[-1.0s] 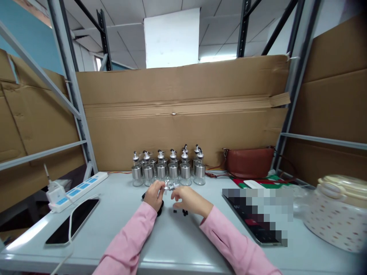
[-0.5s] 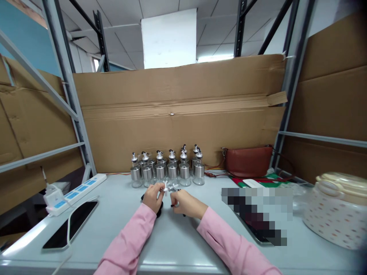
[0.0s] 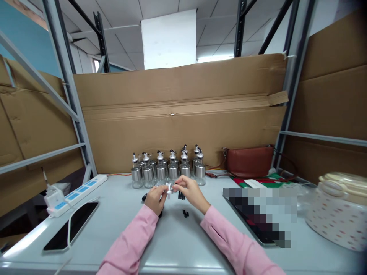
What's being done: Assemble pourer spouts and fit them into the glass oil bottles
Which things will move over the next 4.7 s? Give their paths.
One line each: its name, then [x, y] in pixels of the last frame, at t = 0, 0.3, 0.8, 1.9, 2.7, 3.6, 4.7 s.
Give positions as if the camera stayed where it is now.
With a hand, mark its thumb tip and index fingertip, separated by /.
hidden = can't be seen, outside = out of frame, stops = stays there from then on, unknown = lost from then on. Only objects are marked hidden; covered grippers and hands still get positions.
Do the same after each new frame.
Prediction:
silver pourer spout: [169, 190] [171, 192] [172, 193] [175, 192] [181, 190] [179, 185] [178, 192]
small black spout cap: [173, 186] [173, 186] [174, 187] [179, 184] [186, 187] [188, 183] [184, 189]
round black spout stopper: hidden hidden hidden hidden [160, 204] [167, 187] [174, 195]
left hand: [165, 191]/[169, 192] [166, 192]/[171, 193] [167, 192]/[172, 194] [171, 193]/[172, 192] [164, 201]/[162, 202] [163, 185]/[164, 186] [170, 199]/[171, 182]
right hand: [174, 186]/[176, 185] [173, 185]/[176, 185] [174, 186]/[177, 188] [178, 181]/[175, 188] [180, 178]/[183, 185] [186, 173]/[186, 181] [180, 180]/[181, 187]

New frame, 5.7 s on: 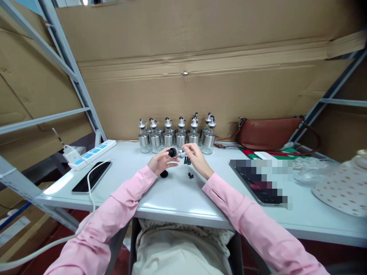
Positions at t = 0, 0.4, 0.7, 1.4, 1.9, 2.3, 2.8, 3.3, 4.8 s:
silver pourer spout: [180, 154] [176, 153] [176, 153] [176, 154] [177, 154] [177, 155] [178, 157] [176, 157] [175, 161]
round black spout stopper: [172, 153] [176, 155] [176, 156] [176, 157] [177, 157] [177, 157] [178, 159] [176, 160] [172, 164]
left hand: [170, 154]/[175, 150] [177, 160]/[176, 152] [178, 161]/[174, 153] [177, 162]/[175, 154] [177, 162]/[176, 153] [177, 161]/[177, 155] [177, 161]/[177, 158] [177, 163]/[179, 156] [172, 168]/[180, 153]
right hand: [185, 147]/[183, 150] [178, 160]/[176, 154] [178, 161]/[177, 153] [179, 163]/[178, 154] [180, 163]/[179, 155] [180, 163]/[180, 156] [182, 164]/[180, 158] [185, 157]/[182, 156] [180, 156]/[180, 157]

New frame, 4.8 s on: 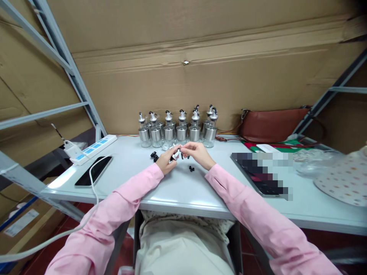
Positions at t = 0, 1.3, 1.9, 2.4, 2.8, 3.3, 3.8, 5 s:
silver pourer spout: [176, 155] [175, 154] [176, 156] [179, 148] [188, 148] [195, 110] hidden [196, 146]
small black spout cap: hidden [179, 148] [179, 149] [184, 143] [188, 140] hidden hidden hidden
round black spout stopper: [173, 157] [171, 157] [173, 158] [175, 150] [188, 153] hidden hidden hidden
black spout lever: [182, 154] [180, 151] [180, 153] [183, 146] [189, 144] hidden hidden hidden
left hand: [173, 162]/[181, 147] [172, 161]/[179, 147] [174, 162]/[177, 149] [174, 155]/[174, 144] [172, 153]/[173, 145] [171, 157]/[174, 153] [174, 164]/[177, 162] [186, 179]/[181, 151]
right hand: [180, 150]/[181, 151] [180, 151]/[181, 148] [181, 154]/[177, 154] [183, 146]/[180, 146] [188, 142]/[188, 145] [189, 109]/[191, 114] [183, 114]/[182, 112] [185, 145]/[185, 148]

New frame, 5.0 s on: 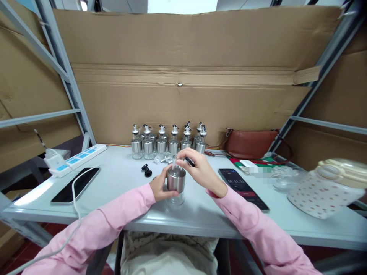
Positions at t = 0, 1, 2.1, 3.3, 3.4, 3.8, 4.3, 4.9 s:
silver pourer spout: [189, 161] [178, 162] [177, 169] [173, 127] [173, 128] [176, 127] stops
steel-sleeved glass oil bottle: [176, 183] [174, 194] [175, 195] [172, 145] [172, 146] [175, 143] hidden hidden
left hand: [178, 194]/[173, 164] [176, 205]/[175, 177] [175, 206]/[177, 180] [152, 159]/[152, 155] [151, 159]/[151, 157] [155, 162]/[154, 160] stops
right hand: [178, 160]/[178, 163] [173, 140]/[172, 153] [174, 152]/[172, 166] [169, 131]/[171, 123] [170, 131]/[172, 124] [171, 135]/[172, 127] [229, 155]/[231, 155] [249, 168]/[252, 166]

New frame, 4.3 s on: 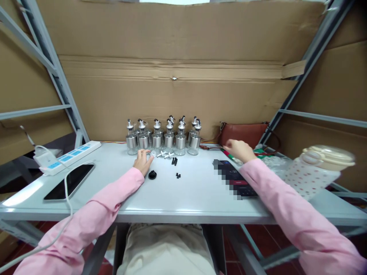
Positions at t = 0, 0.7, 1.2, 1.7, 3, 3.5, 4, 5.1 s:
white-backed smartphone: [236, 156] [243, 158] hidden hidden [252, 159] stops
small black spout cap: [178, 174] [178, 174] [178, 174] [178, 174] [178, 174] [178, 174] [178, 174] [175, 154]
left hand: [152, 156]/[150, 152] [152, 158]/[151, 154] [152, 158]/[151, 154] [152, 158]/[152, 155] [154, 160]/[154, 156] [168, 163]/[167, 154] [170, 167]/[170, 161] [169, 167]/[170, 161]
right hand: [222, 148]/[224, 148] [241, 160]/[244, 157] unknown

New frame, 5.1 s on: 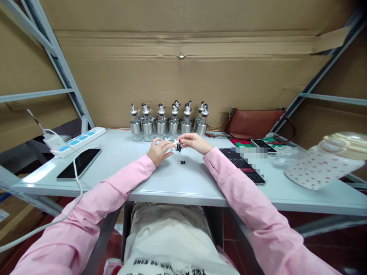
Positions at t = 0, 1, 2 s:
left hand: [173, 152]/[175, 147] [173, 151]/[173, 145] [152, 136]/[156, 134]
right hand: [179, 143]/[177, 141] [180, 137]/[179, 139] [180, 133]/[177, 138]

